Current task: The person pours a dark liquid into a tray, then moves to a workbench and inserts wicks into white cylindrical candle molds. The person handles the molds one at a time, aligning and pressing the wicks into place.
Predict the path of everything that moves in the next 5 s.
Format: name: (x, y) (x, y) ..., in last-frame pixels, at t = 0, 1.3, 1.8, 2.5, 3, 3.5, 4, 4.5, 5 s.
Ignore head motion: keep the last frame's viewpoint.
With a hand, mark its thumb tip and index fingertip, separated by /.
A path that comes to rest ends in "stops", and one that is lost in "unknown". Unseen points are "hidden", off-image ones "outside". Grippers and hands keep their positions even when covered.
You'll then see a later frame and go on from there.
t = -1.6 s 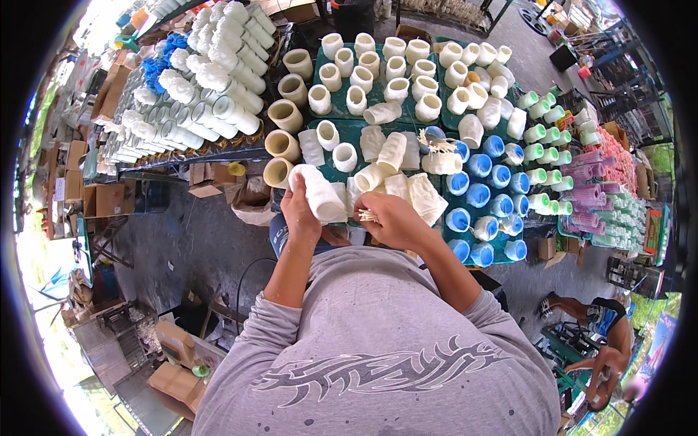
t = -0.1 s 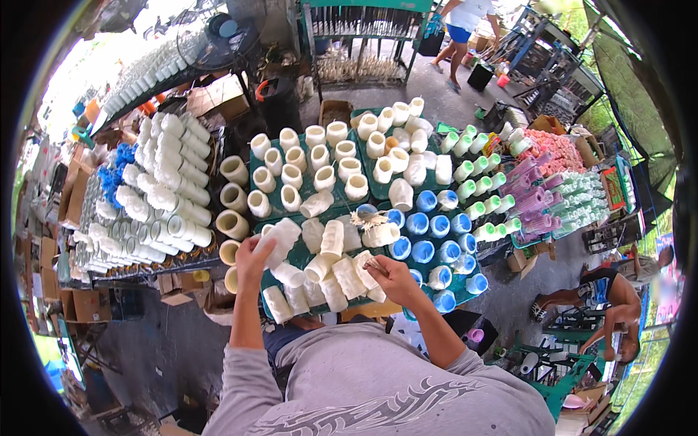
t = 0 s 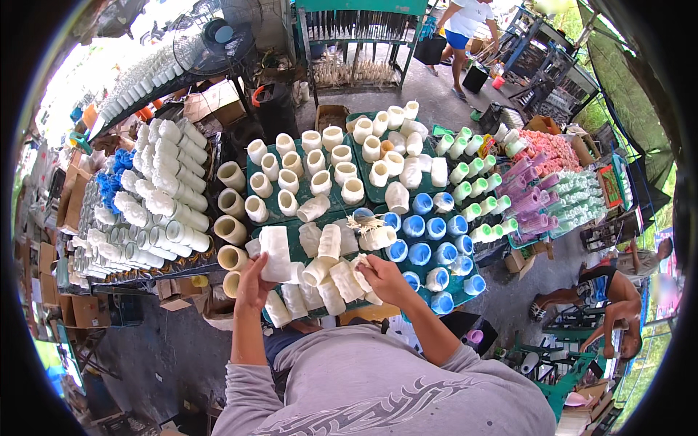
white candle mold: (275, 253) (300, 292) (305, 303) (303, 304) (305, 309) (297, 305) stops
bundle of wicks: (364, 264) (328, 285) (318, 292) (324, 296) (319, 303) (322, 295) (316, 298) (325, 286) (312, 296)
left hand: (266, 255)/(269, 250) (307, 295)/(305, 278) (313, 313)/(308, 279) (307, 308)/(307, 293) (318, 319)/(311, 287) (317, 318)/(300, 278) (319, 317)/(302, 276) (322, 311)/(306, 277) (321, 314)/(308, 279)
right hand: (359, 268)/(362, 268) (318, 292)/(317, 286) (321, 301)/(315, 289) (322, 306)/(319, 291) (323, 309)/(317, 298) (326, 300)/(313, 292) (318, 305)/(309, 292) (326, 292)/(314, 284) (318, 301)/(310, 290)

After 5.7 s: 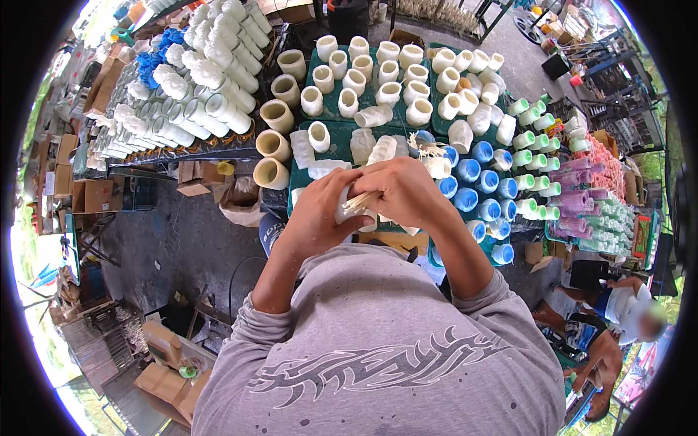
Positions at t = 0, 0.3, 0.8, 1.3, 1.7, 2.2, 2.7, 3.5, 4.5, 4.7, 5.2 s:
white candle mold: (349, 205) (339, 207) (336, 207) (324, 205) (293, 202) (296, 209) (294, 212) (290, 220) (289, 212) stops
bundle of wicks: (361, 202) (370, 194) (389, 146) (385, 132) (344, 179) (338, 204) (324, 216) (322, 195) (308, 203) (316, 196) (311, 199)
left hand: (370, 221)/(363, 175) (353, 206)/(350, 196) (343, 205)/(344, 193) (334, 200)/(333, 190) (310, 204)/(290, 180) (303, 203)/(296, 192) (310, 214)/(298, 197) (303, 218)/(290, 208) (320, 226)/(294, 188) (314, 227)/(288, 186) (315, 225)/(290, 183)
right hand: (370, 197)/(360, 193) (367, 199)/(360, 190) (358, 157)/(358, 158) (351, 134)/(342, 134) (318, 184)/(312, 177) (327, 199)/(315, 192) (333, 211)/(319, 205) (310, 208)/(304, 201) (315, 205)/(301, 196) (320, 200)/(304, 194) (311, 210)/(304, 192)

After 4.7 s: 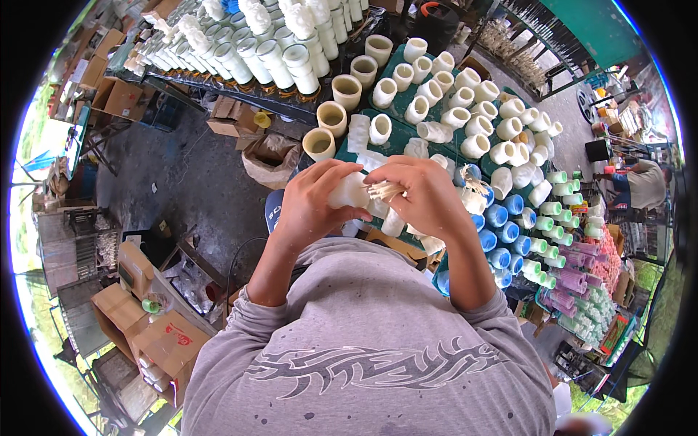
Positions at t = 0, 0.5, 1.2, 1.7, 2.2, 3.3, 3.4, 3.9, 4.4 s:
white candle mold: (349, 191) (347, 191) (329, 190) (318, 186) (325, 181) (341, 181) (342, 181) (333, 171) (344, 178)
bundle of wicks: (385, 190) (376, 190) (406, 165) (369, 192) (328, 208) (346, 205) (348, 206) (373, 217) (397, 189)
left hand: (367, 217)/(360, 168) (370, 216)/(364, 166) (333, 179)/(322, 154) (299, 167)/(315, 161) (308, 167)/(328, 157) (310, 177)/(328, 165) (309, 174)/(330, 164) (313, 153)/(304, 146) (316, 154)/(318, 146)
right hand: (386, 194)/(374, 183) (373, 200)/(372, 180) (382, 168)/(392, 147) (364, 197)/(361, 175) (345, 197)/(342, 186) (340, 196)/(348, 184) (341, 195)/(347, 183) (358, 210)/(361, 198) (373, 186)/(377, 182)

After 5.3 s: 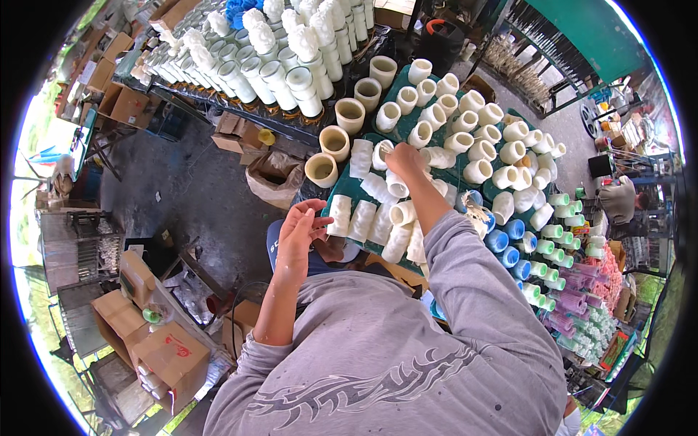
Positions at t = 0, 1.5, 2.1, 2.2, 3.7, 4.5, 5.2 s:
white candle mold: (382, 155) (368, 221) (365, 230) (366, 230) (335, 206) (348, 214) (330, 219)
bundle of wicks: (385, 153) (412, 217) (384, 244) (379, 246) (345, 229) (383, 259) (385, 255)
left hand: (308, 210)/(318, 203) (382, 235)/(378, 205) (375, 244)/(382, 207) (378, 246)/(385, 207) (315, 189)/(339, 185) (334, 210)/(325, 191) (318, 196)/(334, 196)
right hand: (387, 154)/(395, 155) (398, 221)/(402, 215) (389, 244)/(391, 237) (388, 243)/(390, 237) (356, 231)/(357, 224) (366, 256)/(360, 243) (362, 256)/(363, 252)

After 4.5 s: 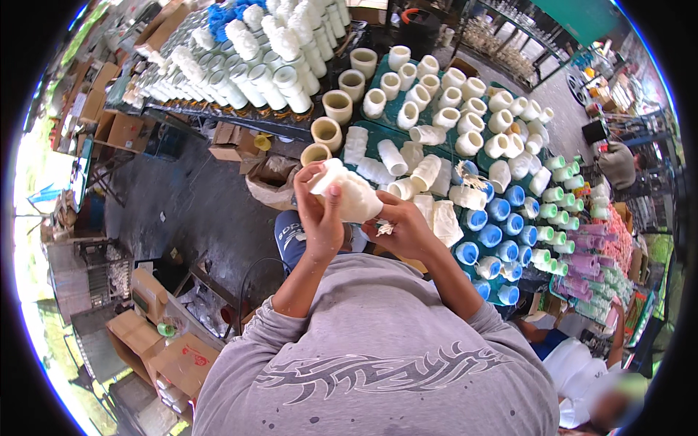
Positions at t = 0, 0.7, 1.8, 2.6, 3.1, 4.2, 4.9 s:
white candle mold: (347, 192) (330, 204) (369, 143) stops
bundle of wicks: (385, 228) (386, 226) (432, 142) (450, 193) (441, 186) (474, 227) (482, 201)
left hand: (331, 183)/(321, 168) (316, 179)/(332, 179) (305, 192)/(310, 188) (376, 194)/(377, 193) (349, 192)/(353, 190) (359, 189)/(363, 188) (341, 191)/(343, 190)
right hand: (367, 228)/(360, 215) (364, 228)/(364, 225) (428, 150)/(438, 153) (450, 197)/(450, 198) (441, 193)/(446, 194) (467, 226)/(471, 223) (478, 199)/(483, 202)

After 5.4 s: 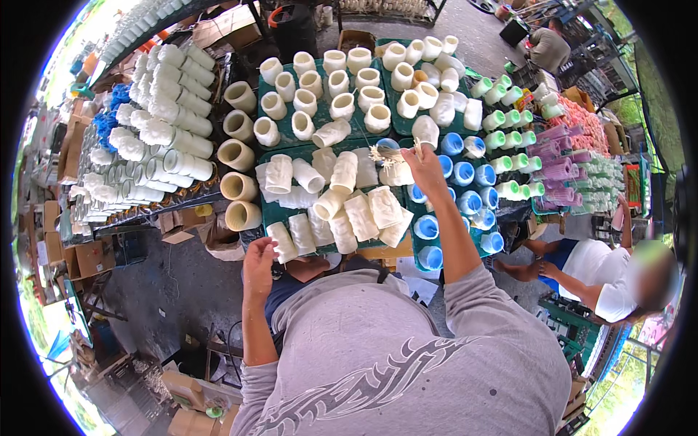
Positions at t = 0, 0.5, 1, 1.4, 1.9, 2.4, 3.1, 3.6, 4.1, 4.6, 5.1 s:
bundle of wicks: (418, 150) (317, 191) (301, 211) (272, 219) (274, 239) (293, 228) (392, 152) stops
mold filled with blue wax: (426, 227) (426, 227) (426, 227) (426, 227) (426, 227) (426, 227) (426, 227) (426, 227) (423, 226) (407, 215) (345, 213)
left hand: (270, 246)/(271, 239) (316, 237)/(319, 223) (317, 224)/(325, 206) (284, 213)/(297, 220) (229, 228)/(257, 242) (270, 210)/(272, 221) (218, 227)/(222, 225) (224, 241)/(229, 240) (261, 212)/(268, 211) (375, 217)/(374, 201) (323, 205)/(338, 190)
right hand: (401, 151)/(407, 160) (303, 182)/(311, 217) (309, 229)/(320, 195) (312, 236)/(309, 202) (299, 249)/(297, 240) (311, 237)/(316, 235) (412, 155)/(412, 156) (398, 141)/(406, 138) (419, 240)/(429, 214) (391, 232)/(419, 199) (354, 213)/(355, 189)

